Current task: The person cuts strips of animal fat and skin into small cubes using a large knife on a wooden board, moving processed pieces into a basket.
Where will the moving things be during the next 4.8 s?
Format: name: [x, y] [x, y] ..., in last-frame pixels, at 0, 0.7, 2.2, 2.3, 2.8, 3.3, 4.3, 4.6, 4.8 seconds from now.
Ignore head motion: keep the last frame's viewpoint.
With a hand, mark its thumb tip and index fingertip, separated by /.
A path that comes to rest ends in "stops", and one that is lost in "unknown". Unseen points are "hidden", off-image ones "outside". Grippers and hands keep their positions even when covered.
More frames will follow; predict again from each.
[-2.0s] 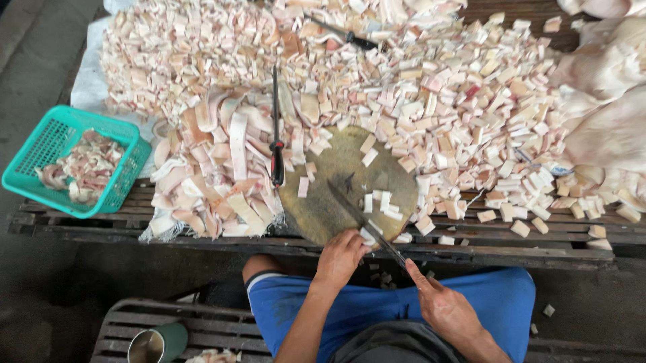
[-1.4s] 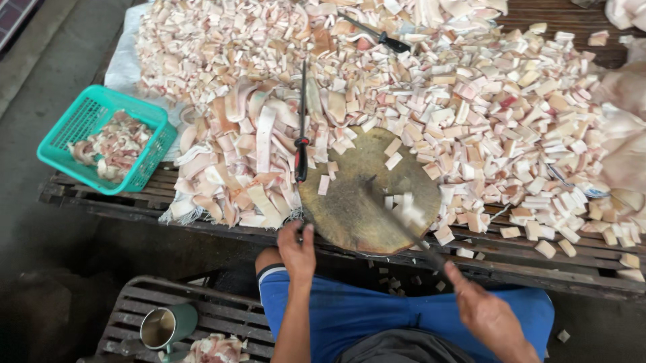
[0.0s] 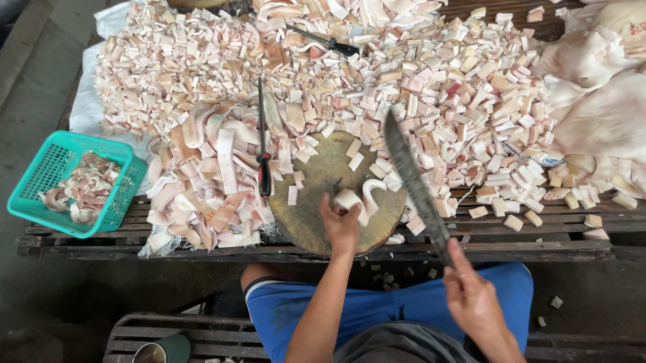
large machete knife: [419, 197] [393, 223] [422, 174] [390, 196] [393, 189] [393, 184] [408, 186] [433, 198] [401, 250]
wide white fat strip: [349, 201] [343, 209] [364, 229] [363, 229] [359, 234] [362, 234] [355, 240] stops
narrow curved fat strip: [369, 192] [369, 192] [369, 192] [369, 192] [369, 192] [369, 192] [369, 192] [362, 181] [308, 174]
left hand: [358, 205]/[325, 193] [351, 210]/[325, 206] [357, 246]/[352, 225] [357, 246]/[350, 224] [348, 254]/[342, 239] [351, 250]/[349, 238] [355, 212]/[345, 202] [357, 184]/[351, 176] [302, 180]/[301, 174]
right hand: [444, 276]/[451, 238] [426, 286]/[420, 249] [445, 263]/[462, 240] [426, 268]/[428, 249] [425, 267]/[431, 247] [424, 268]/[431, 247] [437, 259]/[444, 227] [459, 272]/[466, 240] [443, 310]/[439, 274]

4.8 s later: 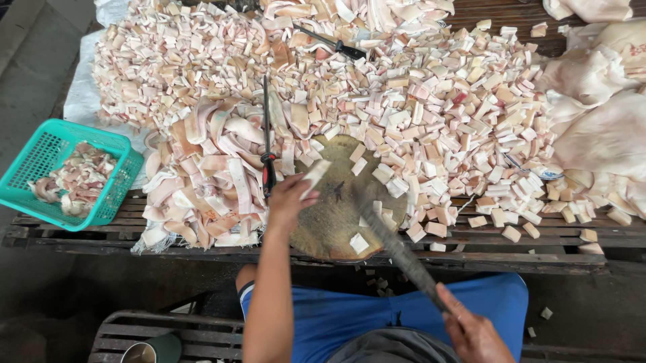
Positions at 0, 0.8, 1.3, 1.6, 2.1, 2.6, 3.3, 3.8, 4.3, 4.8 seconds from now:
large machete knife: [404, 257] [426, 176] [403, 194] [374, 224] [374, 223] [370, 228] [376, 223] [389, 199] [359, 181] [369, 183]
narrow curved fat strip: [314, 176] [363, 236] [359, 241] [360, 238] [361, 237] [360, 237] [357, 220] [357, 220] hidden hidden
left hand: [307, 183]/[305, 176] [356, 259]/[347, 235] [354, 254]/[346, 237] [356, 254]/[349, 237] [361, 250]/[354, 235] [364, 249]/[357, 235] [347, 246]/[339, 238] [279, 205]/[252, 199] [269, 149]/[212, 154] [238, 156]/[216, 148]
right hand: [444, 319]/[441, 283] [456, 267]/[466, 238] [445, 282]/[448, 251] [422, 290]/[411, 256] [421, 291]/[409, 254] [418, 294]/[406, 258] [421, 295]/[419, 261] [420, 262]/[419, 233] [385, 239]/[387, 212] [391, 240]/[393, 214]

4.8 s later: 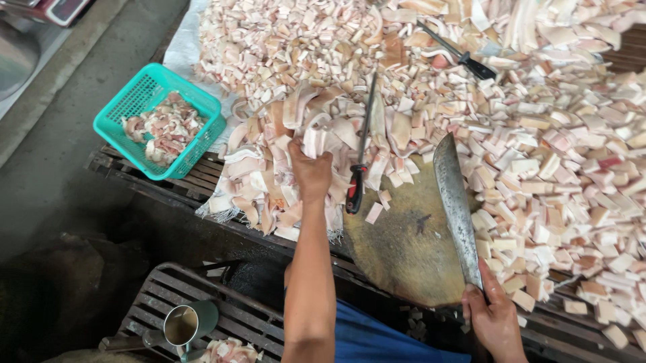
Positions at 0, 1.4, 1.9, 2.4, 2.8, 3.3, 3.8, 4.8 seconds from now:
large machete knife: [460, 217] [621, 189] [538, 246] [525, 267] [587, 250] [575, 256] [570, 255] [554, 252]
handful of pork skin strips: [317, 139] [411, 215] hidden hidden hidden hidden hidden hidden
flat white fat strip: hidden hidden [453, 184] [455, 273] [453, 269] [456, 272] stops
left hand: [326, 150]/[306, 137] [432, 235]/[417, 211] [448, 188]/[449, 175] [448, 277]/[447, 268] [433, 273]/[429, 261] [440, 275]/[441, 262] [450, 273]/[448, 258] [452, 271]/[445, 265]
right hand: [470, 290]/[479, 260] [604, 259]/[633, 232] [539, 315]/[555, 284] [531, 351]/[551, 318] outside outside/[598, 357] outside/[595, 353] outside/[588, 357]

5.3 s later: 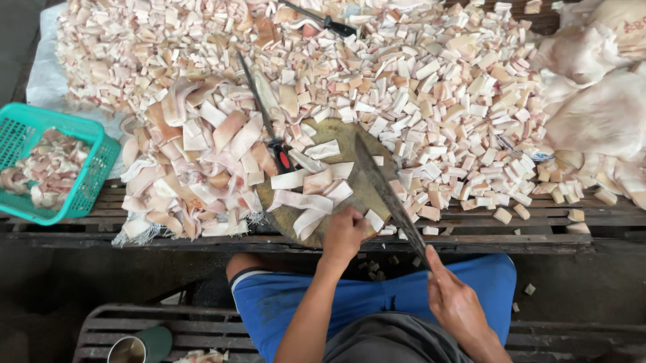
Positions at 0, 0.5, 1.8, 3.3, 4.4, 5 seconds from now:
large machete knife: [393, 202] [406, 191] [388, 205] [386, 219] [422, 202] [421, 206]
flat white fat strip: [373, 220] [391, 187] hidden hidden hidden hidden
ragged pink skin strip: [323, 208] [332, 198] [373, 207] [336, 227] hidden [388, 224]
left hand: [365, 219]/[360, 218] [323, 208]/[314, 193] [371, 237]/[364, 229] [338, 234]/[329, 242] [363, 189]/[357, 186] [379, 232]/[381, 216]
right hand: [431, 282]/[432, 249] [449, 260]/[444, 228] [438, 271]/[433, 238] [433, 282]/[430, 248] [449, 269]/[454, 238] [446, 274]/[451, 242]

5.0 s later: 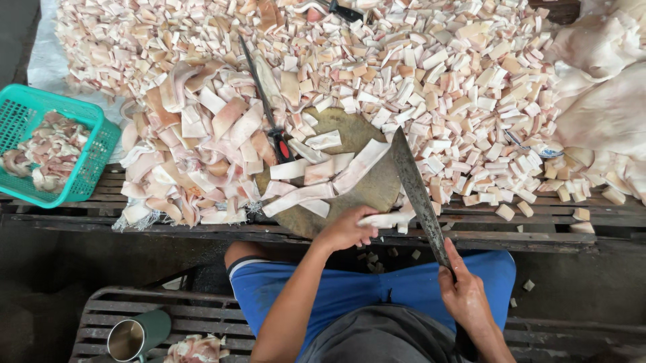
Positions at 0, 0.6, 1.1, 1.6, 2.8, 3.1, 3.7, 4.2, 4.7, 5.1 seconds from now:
large machete knife: [420, 202] [437, 188] [456, 183] [456, 181] [376, 226] [396, 225] [448, 196] [435, 198] [503, 165] [438, 176]
ragged pink skin strip: [387, 219] [368, 213] [366, 216] [367, 215] [364, 221] [365, 222] hidden hidden hidden hidden
broad pale pink skin strip: [361, 165] [361, 165] [361, 165] [361, 165] [361, 165] [361, 165] [368, 162] [376, 212] [376, 210] [366, 212]
left hand: [377, 226]/[379, 211] [350, 223]/[352, 217] [363, 234]/[353, 211] [363, 232]/[355, 214] [363, 236]/[350, 220] [322, 213]/[314, 208] [354, 180]/[345, 161] [365, 216]/[368, 202] [351, 237]/[353, 207] [331, 231]/[343, 210]
right hand: [442, 270]/[450, 239] [456, 286]/[468, 257] [466, 286]/[481, 265] [471, 286]/[487, 263] [433, 299]/[424, 265] [443, 306]/[442, 271] [473, 271]/[483, 239] [455, 271]/[465, 238] [476, 278]/[503, 258] [464, 272]/[477, 241]

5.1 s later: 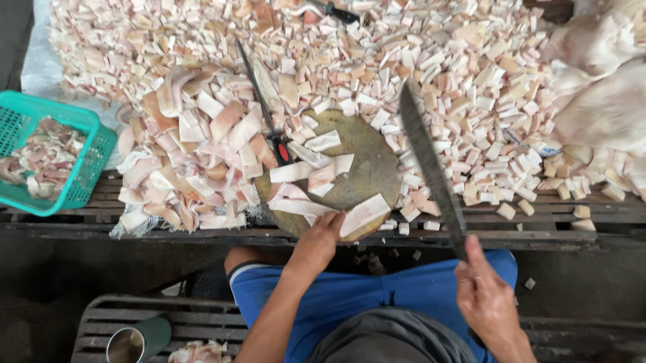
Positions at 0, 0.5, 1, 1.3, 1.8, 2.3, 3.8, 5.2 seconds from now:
large machete knife: [435, 176] [423, 177] [417, 176] [384, 204] [375, 210] [388, 213] [418, 197] [409, 197]
long pale pink skin strip: [300, 207] [300, 207] [300, 207] [300, 207] [300, 207] [300, 207] [372, 206] [371, 218]
left hand: [331, 235]/[342, 213] [341, 229]/[352, 217] [346, 226]/[357, 213] [347, 225]/[358, 212] [349, 227]/[358, 216] [351, 223]/[355, 217] [365, 223]/[357, 203] [365, 227]/[360, 203]
right hand: [465, 271]/[476, 240] [457, 269]/[466, 237] [458, 264]/[465, 234] [430, 276]/[424, 240] [430, 280]/[424, 246] [427, 278]/[423, 251] [446, 269]/[453, 235] [450, 269]/[452, 235]

